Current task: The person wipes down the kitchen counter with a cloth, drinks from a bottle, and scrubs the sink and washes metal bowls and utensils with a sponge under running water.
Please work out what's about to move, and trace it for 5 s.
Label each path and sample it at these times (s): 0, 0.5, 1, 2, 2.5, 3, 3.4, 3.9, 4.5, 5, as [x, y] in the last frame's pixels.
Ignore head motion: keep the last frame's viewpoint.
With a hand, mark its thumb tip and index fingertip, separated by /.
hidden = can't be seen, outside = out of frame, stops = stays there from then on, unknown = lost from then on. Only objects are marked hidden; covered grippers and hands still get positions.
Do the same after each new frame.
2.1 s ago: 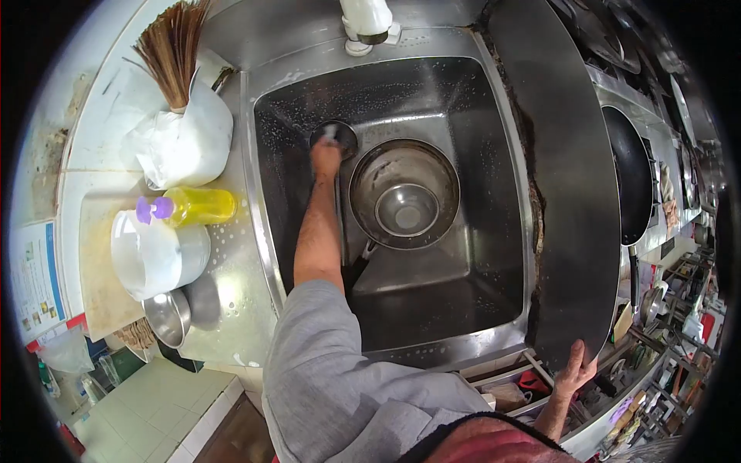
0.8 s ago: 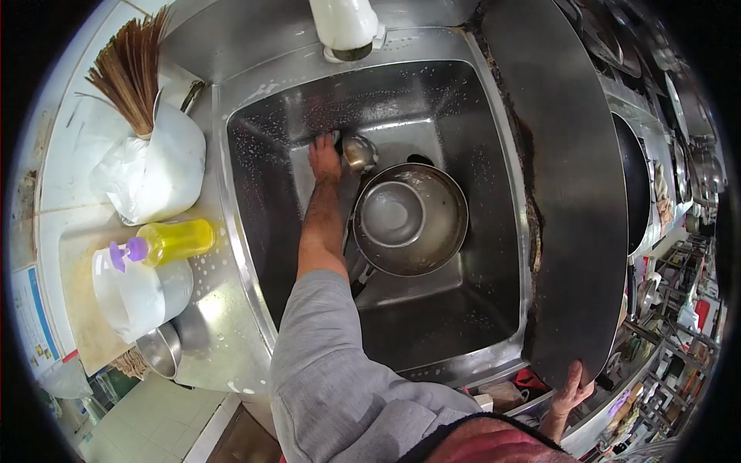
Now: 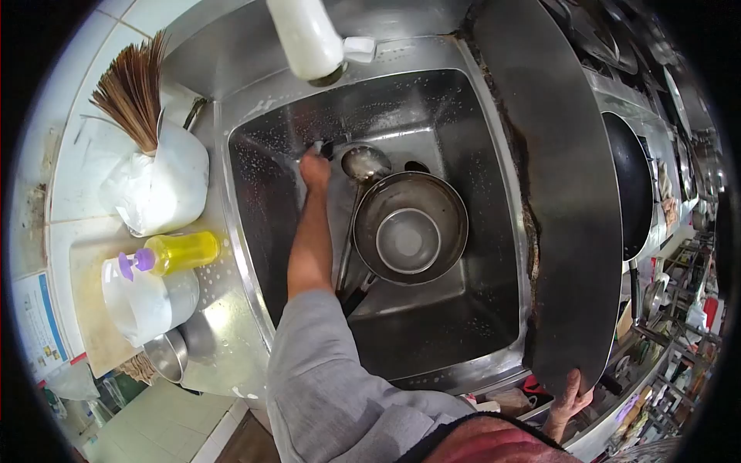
grey-green sponge: [321, 149] [407, 140] [287, 139] [327, 86] [462, 116] [481, 166] [419, 294] [387, 301] [337, 311] [87, 283]
left hand: [322, 159]/[319, 150] [411, 149]/[408, 141] [268, 136]/[275, 133] [353, 98]/[342, 83] [483, 137]/[472, 122] [500, 196]/[491, 185] [415, 308]/[418, 303] [370, 332]/[369, 327] [349, 344]/[347, 325] [91, 325]/[83, 314]
right hand: [573, 375]/[575, 368] [572, 374]/[575, 367] [574, 370]/[576, 359] [575, 372]/[580, 360] [578, 372]/[579, 363] [575, 371]/[579, 361] [576, 368]/[578, 357] [576, 371]/[579, 359] [574, 377]/[578, 360] [570, 431]/[594, 434]

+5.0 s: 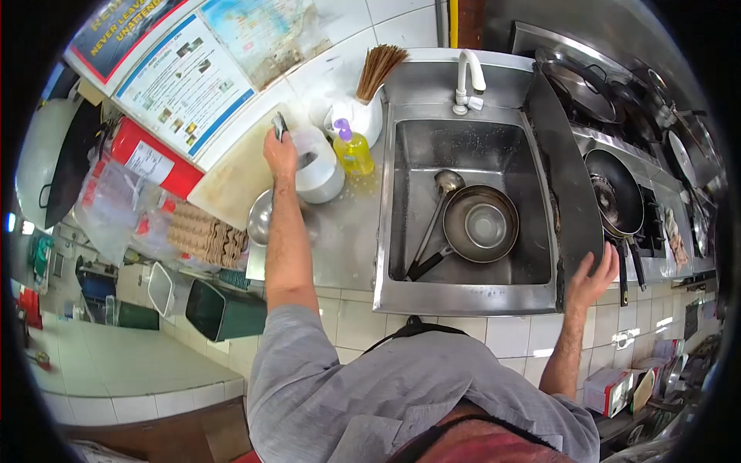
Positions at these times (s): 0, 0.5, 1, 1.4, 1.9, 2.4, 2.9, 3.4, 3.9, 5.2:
grey-green sponge: [279, 125] [301, 156] stops
small steel bowl: [485, 225] [485, 225] [485, 225] [485, 225] [485, 225] [485, 225] [471, 194] [474, 203] [417, 215] [490, 190]
frying pan with black handle: [480, 223] [480, 223] [480, 223] [480, 223] [480, 223] [475, 215] [468, 212] stops
left hand: [286, 131]/[276, 127] [365, 249]/[356, 237] [383, 259]/[368, 250] [381, 257]/[365, 249] [382, 254]/[366, 247] [382, 254]/[367, 245] [383, 255]/[366, 246] [380, 255]/[366, 245] [349, 234]/[328, 225] [394, 218]/[377, 190]
right hand: [594, 253]/[609, 241] [484, 144]/[489, 136] [475, 100]/[474, 103] [471, 104]/[477, 100] [459, 130]/[457, 127] [439, 191]/[446, 192] [472, 206]/[463, 213] [484, 224]/[490, 214] [445, 216]/[438, 211] [498, 204]/[504, 190]

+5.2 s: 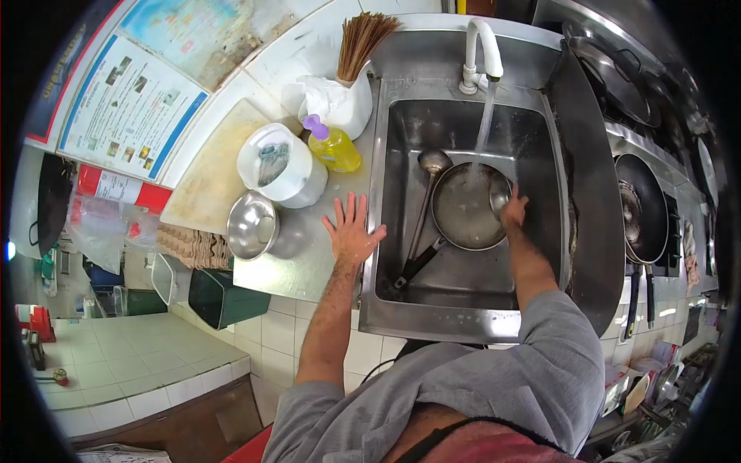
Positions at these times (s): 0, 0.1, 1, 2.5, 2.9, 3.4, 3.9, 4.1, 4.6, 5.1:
small steel bowl: [499, 194] [494, 206] [542, 108] [465, 203] [517, 139] [552, 209] [501, 267] [446, 225] [501, 209] [444, 192]
right hand: [508, 202]/[516, 187] [503, 213]/[510, 200] [549, 118]/[546, 113] [473, 218]/[472, 214] [519, 156]/[518, 151] [561, 217]/[550, 214] [524, 267]/[524, 254] [478, 219]/[479, 189] [508, 211]/[516, 191] [463, 199]/[462, 183]

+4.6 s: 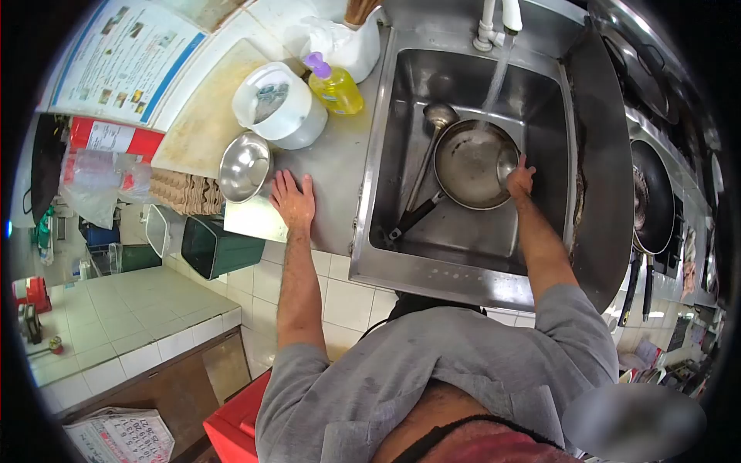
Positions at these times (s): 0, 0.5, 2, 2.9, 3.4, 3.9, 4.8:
small steel bowl: [507, 168] [448, 140] [521, 254] [484, 200] [472, 168] stops
larger steel bowl: [245, 167] [245, 167] [245, 167] [245, 167] [257, 183] [365, 179] [510, 79]
left hand: [312, 178]/[292, 168] [379, 151]/[364, 127] [496, 260]/[516, 234] [231, 203]/[234, 205] [251, 216]/[241, 203] [336, 209]/[325, 187] [371, 209]/[353, 181]
right hand: [514, 172]/[524, 154] [468, 153]/[468, 137] [530, 296]/[542, 277] [480, 221]/[494, 208] [484, 122]/[483, 119] [421, 211]/[403, 145] [500, 109]/[520, 102]

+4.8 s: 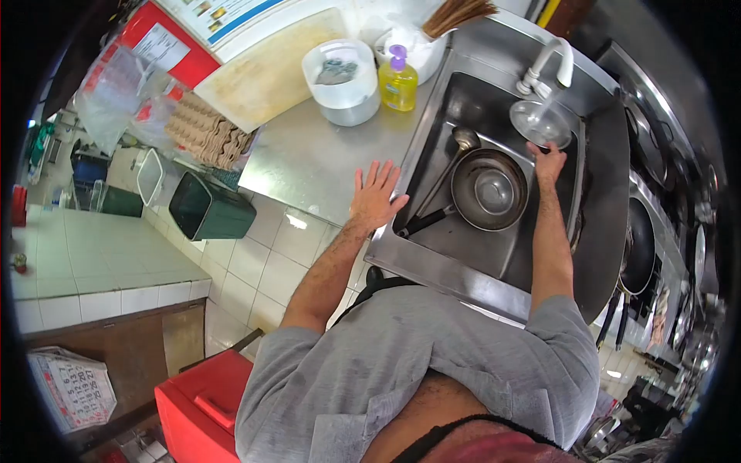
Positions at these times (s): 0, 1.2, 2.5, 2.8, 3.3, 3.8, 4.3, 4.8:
larger steel bowl: [541, 123] [527, 130] [510, 120] [506, 126] [516, 154] [475, 160] [475, 197] [502, 183]
left hand: [405, 197]/[395, 167] [351, 196]/[338, 173] [404, 205]/[398, 176] [403, 204]/[399, 175] [403, 202]/[400, 173] [451, 176]/[431, 158] [445, 203]/[438, 178] [467, 187]/[463, 165]
right hand: [529, 144]/[546, 143] [524, 147]/[540, 144] [509, 133]/[522, 134] [512, 130]/[519, 137] [505, 165]/[521, 166] [473, 199]/[480, 188] [494, 191]/[496, 192] [496, 168]/[497, 164]

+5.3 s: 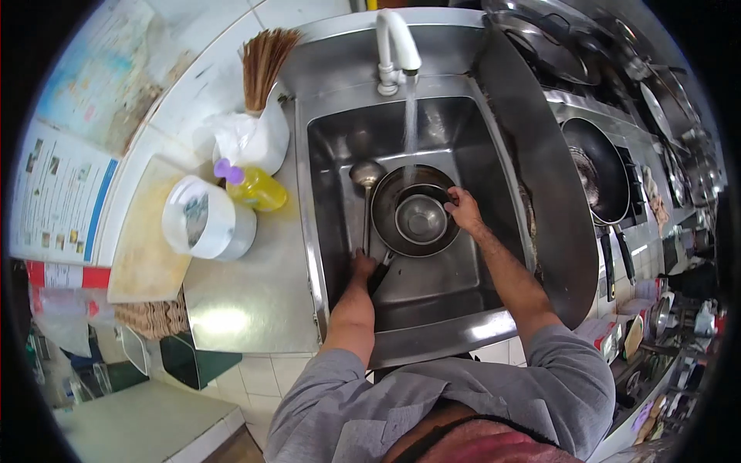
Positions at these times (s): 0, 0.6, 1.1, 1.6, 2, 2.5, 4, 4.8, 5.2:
small steel bowl: [420, 218] [441, 221] [441, 221] [441, 221] [441, 221] [441, 221] [446, 158] hidden hidden
long steel ladle with wooden handle: [367, 226] [364, 207] [392, 235] [416, 186] [428, 192] [494, 194] [598, 222] stops
left hand: [371, 257]/[362, 250] [363, 236]/[353, 235] [394, 258]/[404, 270] [408, 147]/[398, 144] [400, 111]/[393, 105] [419, 122]/[422, 137] [413, 148]/[408, 146] [337, 287]/[335, 275] [327, 295]/[325, 280]
right hand: [448, 202]/[453, 189] [421, 163]/[407, 137] [400, 171]/[394, 176] [423, 115]/[414, 134] [420, 215]/[420, 215] [495, 256]/[505, 250] [650, 312]/[657, 299] [183, 237]/[181, 211] [187, 215]/[189, 203]

